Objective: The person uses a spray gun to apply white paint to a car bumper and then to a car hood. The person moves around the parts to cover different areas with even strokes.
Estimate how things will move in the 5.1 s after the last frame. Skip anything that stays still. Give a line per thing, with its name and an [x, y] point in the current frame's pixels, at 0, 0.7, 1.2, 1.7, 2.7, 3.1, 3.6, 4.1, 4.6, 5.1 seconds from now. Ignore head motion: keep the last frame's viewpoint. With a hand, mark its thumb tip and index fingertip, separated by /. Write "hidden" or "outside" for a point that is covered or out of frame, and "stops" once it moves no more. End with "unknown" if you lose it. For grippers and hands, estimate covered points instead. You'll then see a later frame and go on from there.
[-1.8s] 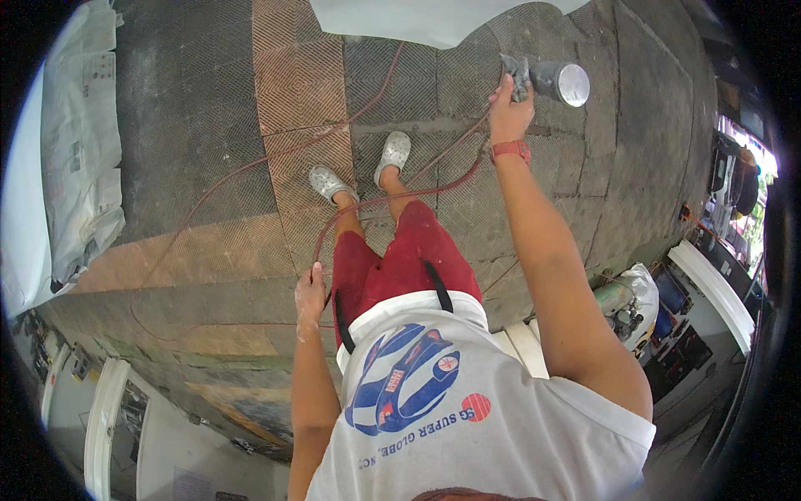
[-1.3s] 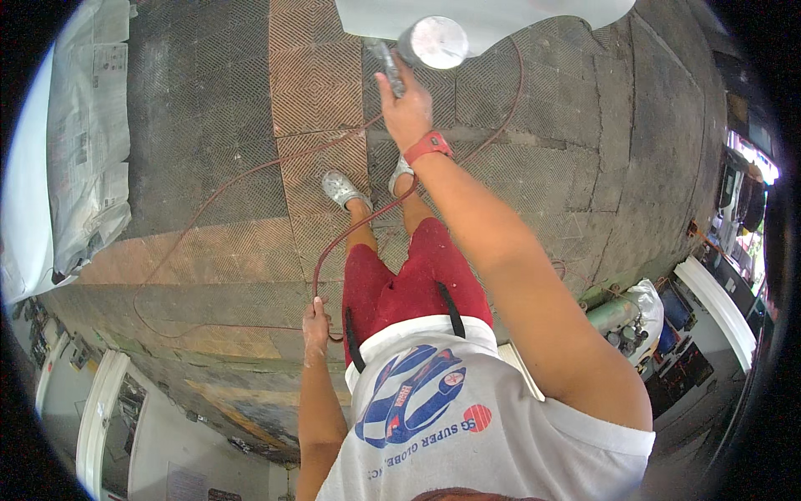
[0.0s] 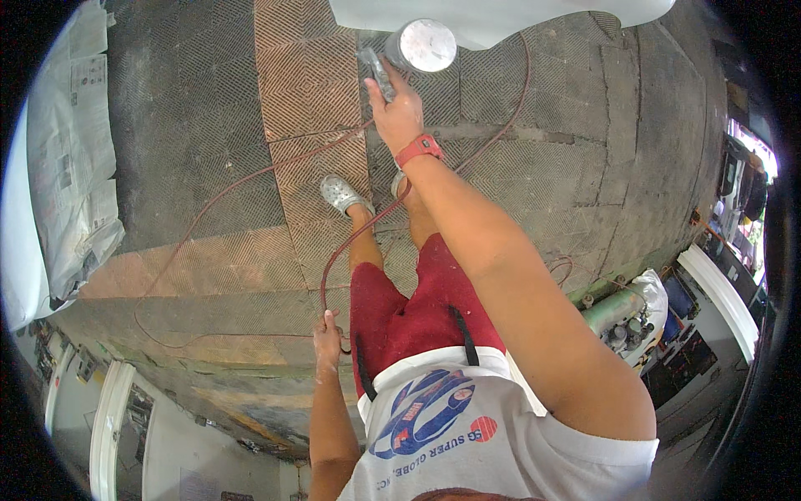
metal paint spray gun with cup: [398, 56] [530, 100] [390, 78] [444, 86] [554, 106] [545, 76] [538, 60] [613, 65] [602, 86] [637, 93]
red air hose: [360, 230] [394, 212] [352, 209] [355, 193] [387, 188] [424, 207] [444, 202] [461, 199] [459, 190] [452, 172]
left hand: [328, 311]/[338, 314] [376, 301]/[335, 283] [372, 296]/[330, 284] [364, 277]/[330, 263] [331, 263]/[303, 245] [357, 260]/[341, 233] [393, 251]/[376, 222] [416, 251]/[398, 222] [427, 255]/[409, 223] [410, 258]/[389, 226]
right hand: [368, 80]/[384, 59] [496, 95]/[505, 96] [358, 95]/[375, 74] [410, 90]/[426, 80] [544, 100]/[531, 97] [536, 75]/[522, 77] [532, 60]/[516, 66] [616, 76]/[589, 70] [596, 106]/[588, 84] [625, 94]/[628, 79]

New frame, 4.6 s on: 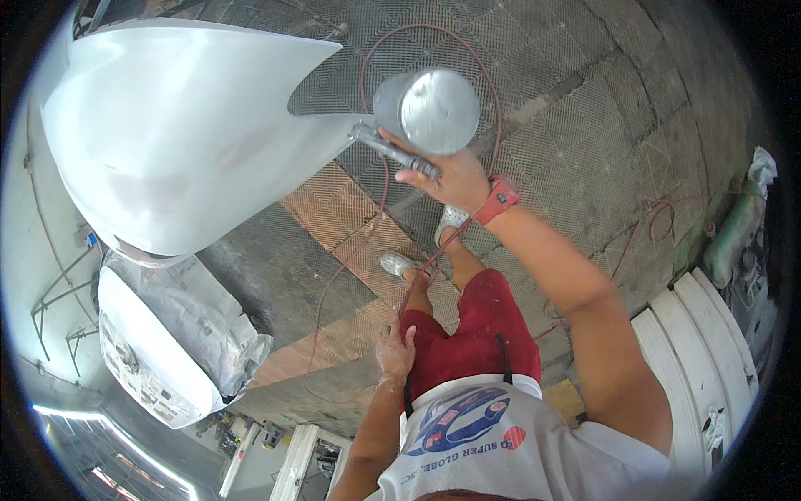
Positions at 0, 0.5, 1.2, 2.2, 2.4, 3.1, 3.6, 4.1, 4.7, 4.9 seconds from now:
metal paint spray gun with cup: [405, 128] [439, 88] [378, 209] [399, 166] [388, 173] [309, 228] [292, 288] [205, 355] [242, 300] [213, 307]
red air hose: [433, 258] [420, 247] [397, 304] [346, 250] [345, 250] [339, 281] [326, 307] [276, 317] [242, 329] [220, 312]
left hand: [413, 328]/[393, 309] [403, 334]/[380, 317] [381, 355]/[361, 342] [339, 340]/[322, 329] [340, 340]/[323, 329] [348, 344]/[332, 333] [325, 362]/[320, 362] [280, 384]/[279, 379] [224, 372]/[226, 369] [199, 362]/[202, 359]
right hand: [394, 183]/[392, 144] [408, 132]/[417, 85] [359, 240]/[370, 203] [377, 162]/[393, 146] [371, 175]/[384, 158] [303, 243]/[306, 218] [284, 291]/[288, 276] [195, 358]/[197, 335] [232, 303]/[232, 292] [206, 311]/[203, 300]

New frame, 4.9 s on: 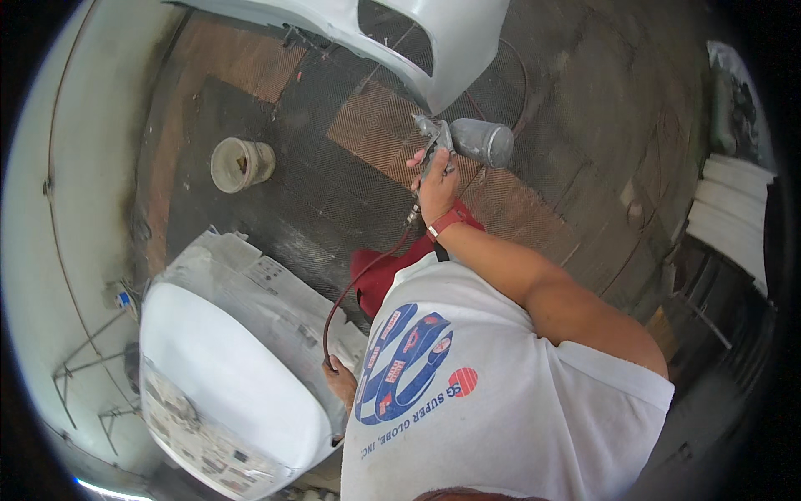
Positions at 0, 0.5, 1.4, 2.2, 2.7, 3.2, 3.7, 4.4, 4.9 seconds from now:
metal paint spray gun with cup: [456, 138] [445, 153] [415, 137] [443, 73] [469, 79] [452, 82] [459, 74] [350, 81] [285, 41]
red air hose: [360, 273] [317, 235] [303, 213] [309, 196] [327, 202] [344, 222] [382, 234] [313, 202] [302, 192]
left hand: [332, 355]/[330, 358] [254, 309]/[247, 310] [240, 262]/[234, 259] [254, 250]/[249, 249] [264, 249]/[259, 250] [265, 248]/[261, 244] [271, 246]/[267, 237] [262, 240]/[253, 236] [259, 245]/[253, 243]
right hand: [446, 145]/[426, 151] [438, 145]/[433, 145] [403, 144]/[387, 138] [390, 69]/[409, 66] [440, 76]/[429, 79] [423, 82]/[418, 92] [444, 67]/[432, 88] [309, 98]/[337, 87] [250, 58]/[280, 50]

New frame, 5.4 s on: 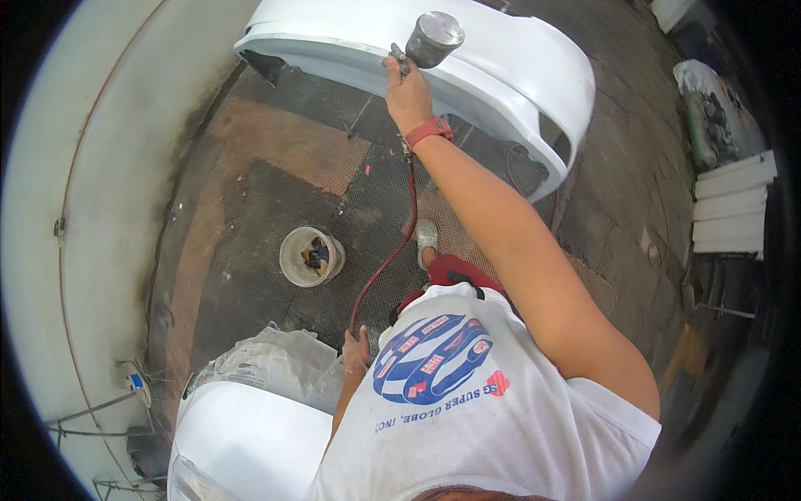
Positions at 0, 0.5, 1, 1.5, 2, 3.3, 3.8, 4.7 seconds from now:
metal paint spray gun with cup: [416, 53] [296, 23] [241, 30] [307, 59] [509, 157] [673, 270] [627, 166] [629, 103]
red air hose: [393, 256] [354, 204] [326, 182] [360, 236] [408, 279] [529, 304] [557, 271] [590, 235]
left hand: [363, 326]/[347, 329] [348, 300]/[337, 310] [345, 275]/[333, 291] [351, 324]/[349, 334] [345, 331]/[342, 338] [482, 322]/[463, 321] [516, 288]/[499, 291] [585, 293]/[575, 307]
right hand: [389, 57]/[400, 57] [277, 34]/[290, 34] [230, 45]/[243, 43] [290, 75]/[303, 62] [483, 163]/[503, 149] [672, 277]/[654, 268] [628, 175]/[615, 174] [635, 116]/[620, 117]

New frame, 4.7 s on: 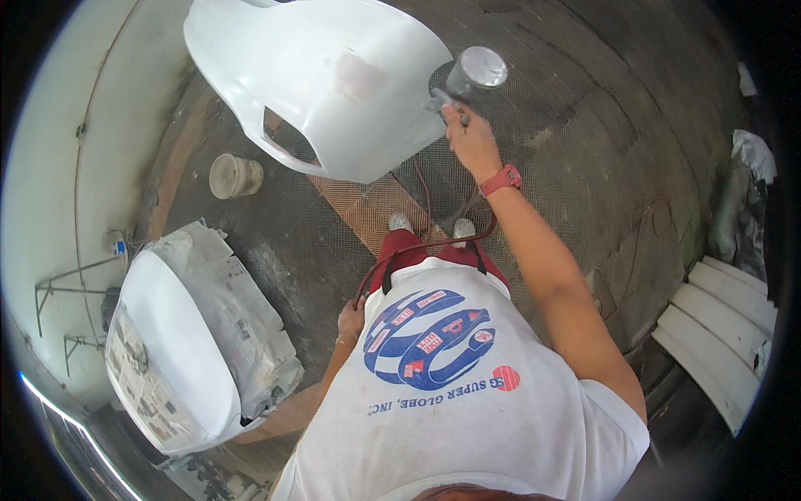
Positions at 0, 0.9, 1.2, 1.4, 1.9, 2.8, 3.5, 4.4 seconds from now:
metal paint spray gun with cup: [461, 88] [427, 34] [380, 35] [391, 1] [397, 189] [317, 430] [276, 466] [263, 480]
red air hose: [423, 244] [441, 235] [441, 238] [445, 228] [423, 317] [414, 382] [349, 442] [322, 493]
left hand: [362, 297]/[357, 304] [386, 314]/[378, 316] [386, 321]/[379, 322] [399, 337]/[393, 337] [415, 382]/[420, 383] [475, 463]/[491, 460] outside outside
right hand: [443, 110]/[446, 108] [405, 54]/[415, 58] [366, 45]/[378, 75] [374, 14]/[392, 45] [377, 213]/[381, 197] [330, 446]/[322, 429] [288, 477]/[280, 464] [269, 487]/[265, 478]

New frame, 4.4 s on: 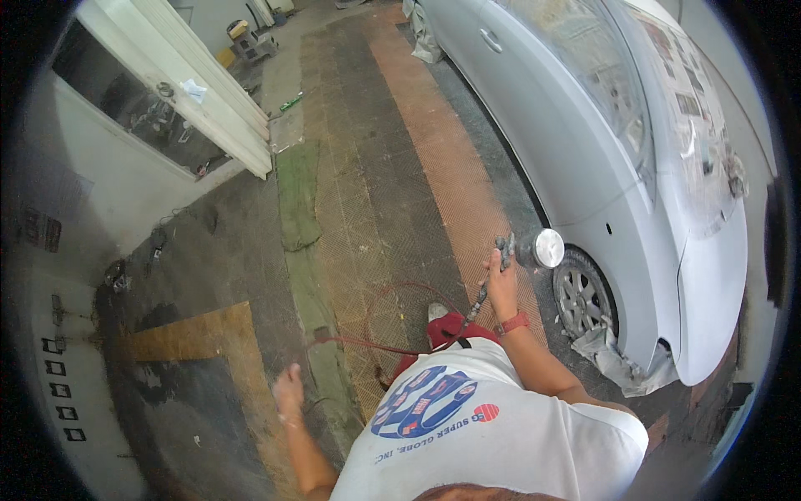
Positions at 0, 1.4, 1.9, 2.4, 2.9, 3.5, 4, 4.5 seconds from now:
metal paint spray gun with cup: [523, 250] [367, 7] outside outside outside outside outside outside
red air hose: [382, 348] [323, 103] [296, 73] [324, 35] [326, 20] outside outside outside
left hand: [292, 369]/[285, 378] [281, 120]/[280, 130] [282, 77]/[281, 84] [296, 40]/[295, 46] [312, 21]/[310, 25] outside outside outside
right hand: [489, 251]/[505, 241] [352, 11]/[357, 16] outside outside outside outside outside outside

